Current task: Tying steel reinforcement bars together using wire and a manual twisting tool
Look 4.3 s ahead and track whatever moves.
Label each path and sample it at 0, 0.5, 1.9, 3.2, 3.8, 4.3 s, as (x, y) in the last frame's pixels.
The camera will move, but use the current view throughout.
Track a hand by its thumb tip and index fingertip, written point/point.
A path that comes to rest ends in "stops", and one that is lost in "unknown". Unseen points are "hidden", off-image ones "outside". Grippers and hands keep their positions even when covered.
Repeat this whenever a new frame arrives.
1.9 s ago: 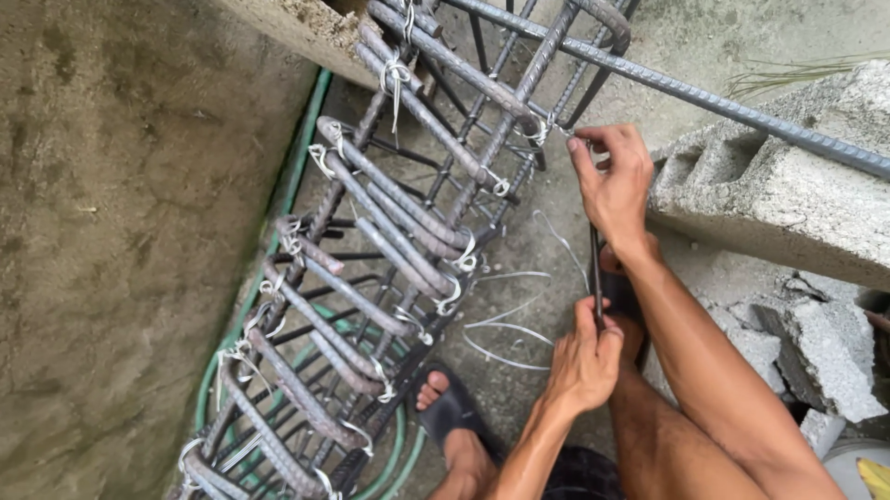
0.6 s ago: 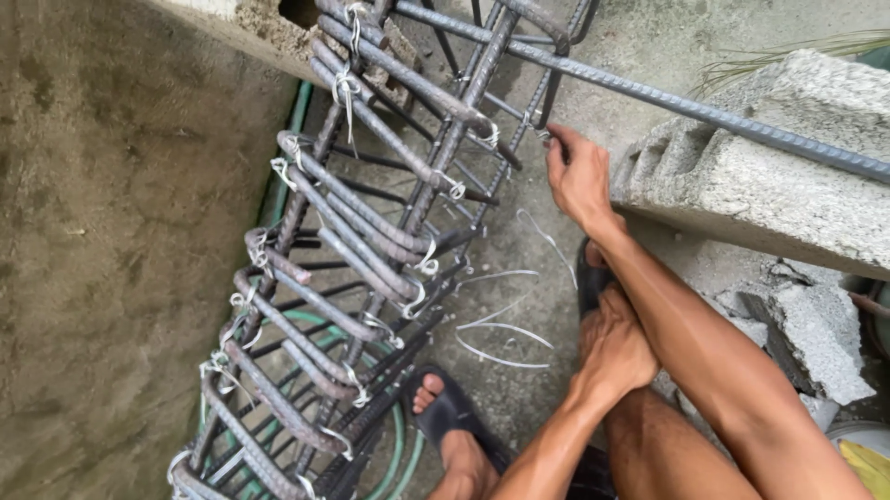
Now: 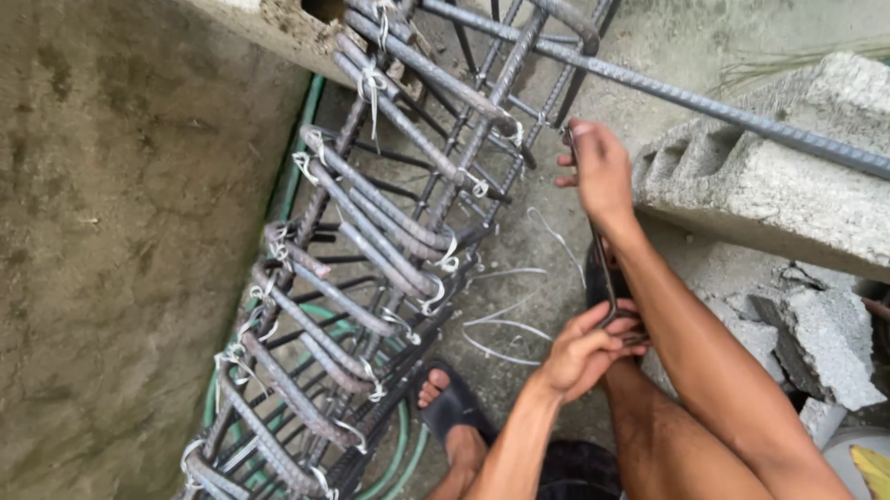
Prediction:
steel wire-twisting hook with loop handle: (599, 250) (582, 247) (558, 238) (546, 238) (548, 234) (564, 242)
left hand: (616, 347)/(634, 306) (578, 331)/(562, 284) (590, 320)/(545, 280) (541, 304)/(557, 297) (568, 315)/(536, 266) (600, 322)/(570, 297)
right hand: (581, 124)/(571, 123) (567, 132)/(559, 151) (565, 144)/(551, 154) (563, 147)/(554, 147) (565, 142)/(561, 149) (561, 148)/(559, 155)

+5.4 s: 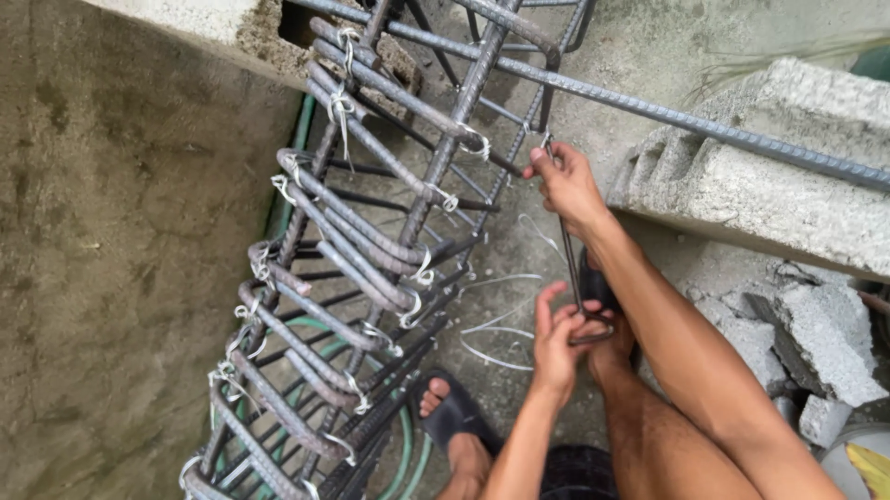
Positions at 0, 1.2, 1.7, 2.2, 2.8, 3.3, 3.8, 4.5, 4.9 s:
steel wire-twisting hook with loop handle: (567, 247) (557, 243) (549, 242) (544, 241) (550, 244) (557, 238) (563, 244) (542, 241) (530, 239)
left hand: (575, 319)/(558, 288) (588, 343)/(579, 328) (530, 309)/(552, 301) (519, 302)/(558, 300) (595, 322)/(580, 319) (605, 328)/(598, 326) (610, 322)/(579, 293) (529, 309)/(549, 289) (496, 298)/(530, 286)
right hand: (535, 149)/(537, 153) (531, 147)/(526, 141) (557, 134)/(539, 144) (543, 142)/(539, 153) (548, 137)/(546, 151) (536, 144)/(543, 147) (535, 147)/(547, 140) stops

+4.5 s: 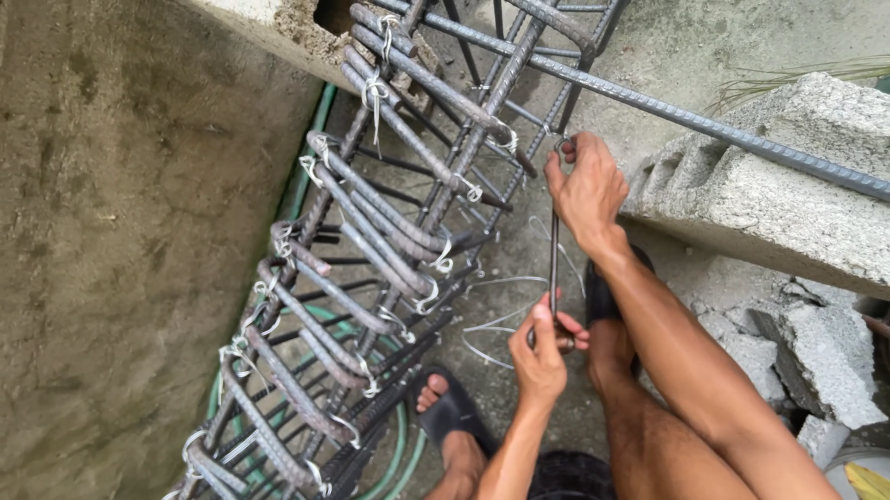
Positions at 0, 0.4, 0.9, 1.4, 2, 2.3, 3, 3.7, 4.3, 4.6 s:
steel wire-twisting hook with loop handle: (553, 246) (541, 243) (538, 239) (542, 237) (560, 233) (563, 221) (524, 408) hidden hidden hidden
left hand: (538, 311)/(557, 293) (503, 298)/(538, 289) (495, 293)/(530, 289) (507, 294)/(538, 291) (533, 286)/(557, 283) (538, 267)/(548, 256) (479, 477)/(483, 375) unknown
right hand: (551, 154)/(566, 151) (551, 155)/(571, 150) (559, 142)/(562, 137) (548, 127)/(561, 120) (557, 146)/(583, 123) (544, 161)/(568, 174) (413, 361)/(464, 344) unknown

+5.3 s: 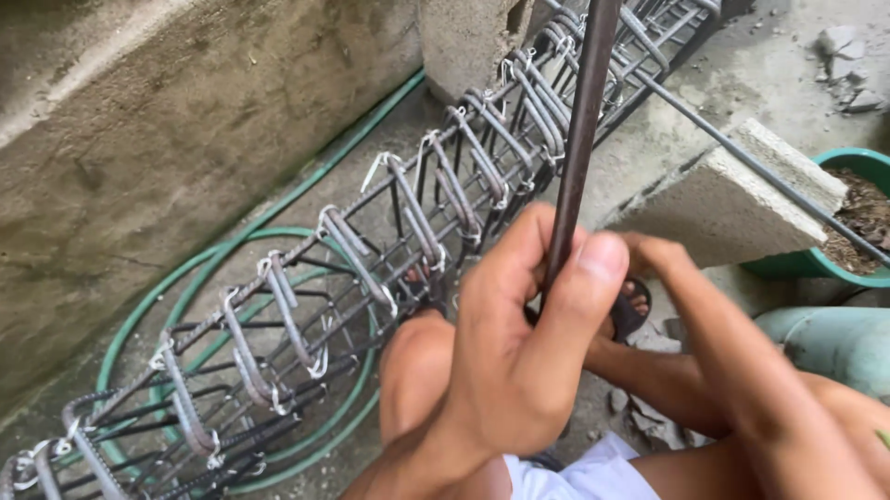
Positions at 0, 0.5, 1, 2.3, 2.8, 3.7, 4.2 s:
steel wire-twisting hook with loop handle: (584, 118) (636, 154) (608, 87) (751, 221) (730, 192) (781, 208) (801, 190)
folded length of tie wire: hidden (653, 102) (606, 219) (769, 270) (776, 240) (797, 241) (814, 242)
left hand: (601, 263)/(611, 285) (656, 234)/(705, 203) (636, 265)/(626, 212) (731, 328)/(737, 349) (724, 310)/(730, 323) (719, 333)/(694, 339) (720, 299)/(694, 301)
right hand: (620, 331)/(597, 323) (659, 195)/(636, 191) (598, 295)/(571, 256) (870, 134)/(829, 223) (866, 125)/(805, 205) outside/(836, 214) outside/(839, 152)

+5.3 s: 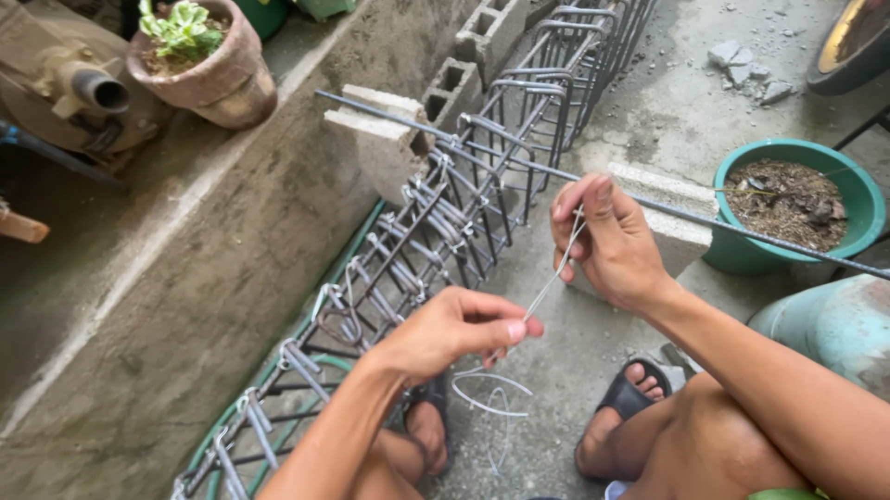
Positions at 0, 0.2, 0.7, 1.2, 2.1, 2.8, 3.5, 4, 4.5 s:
steel wire-twisting hook with loop handle: (385, 267) (385, 267) (385, 267) (385, 267) (385, 267) (400, 230) (402, 234) (431, 224) (414, 209)
folded length of tie wire: (555, 278) (553, 292) (543, 295) (542, 288) (502, 266) (558, 263) hidden hidden hidden
left hand: (520, 332)/(532, 323) (528, 352)/(531, 343) (525, 333)/(526, 326) (535, 328)/(530, 332) (516, 301)/(499, 316) (416, 267)/(407, 272) (392, 276)/(385, 268) (418, 293)/(417, 252) (418, 278)/(410, 239)
right hand: (608, 173)/(561, 211) (583, 184)/(548, 221) (552, 199)/(534, 235) (539, 200)/(527, 235) (508, 225)/(496, 232) (526, 206)/(517, 211) (483, 232)/(487, 230) (472, 235)/(479, 225) (476, 236)/(474, 230)

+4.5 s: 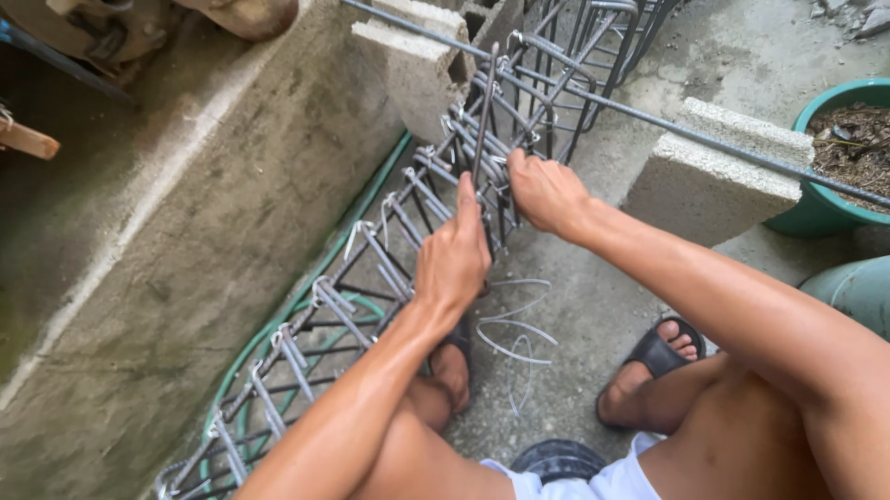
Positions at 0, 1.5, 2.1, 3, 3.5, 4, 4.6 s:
steel wire-twisting hook with loop handle: (480, 146) (470, 143) (486, 187) (492, 164) (493, 162) (491, 147) (487, 177)
left hand: (473, 226)/(466, 182) (470, 217)/(461, 178) (478, 235)/(472, 218) (485, 218)/(481, 210) (485, 214)/(479, 215) (482, 209)/(479, 211) (481, 224)/(477, 224)
right hand: (530, 186)/(528, 179) (524, 182)/(522, 180) (514, 184)/(522, 182) (512, 172)/(522, 163) stops

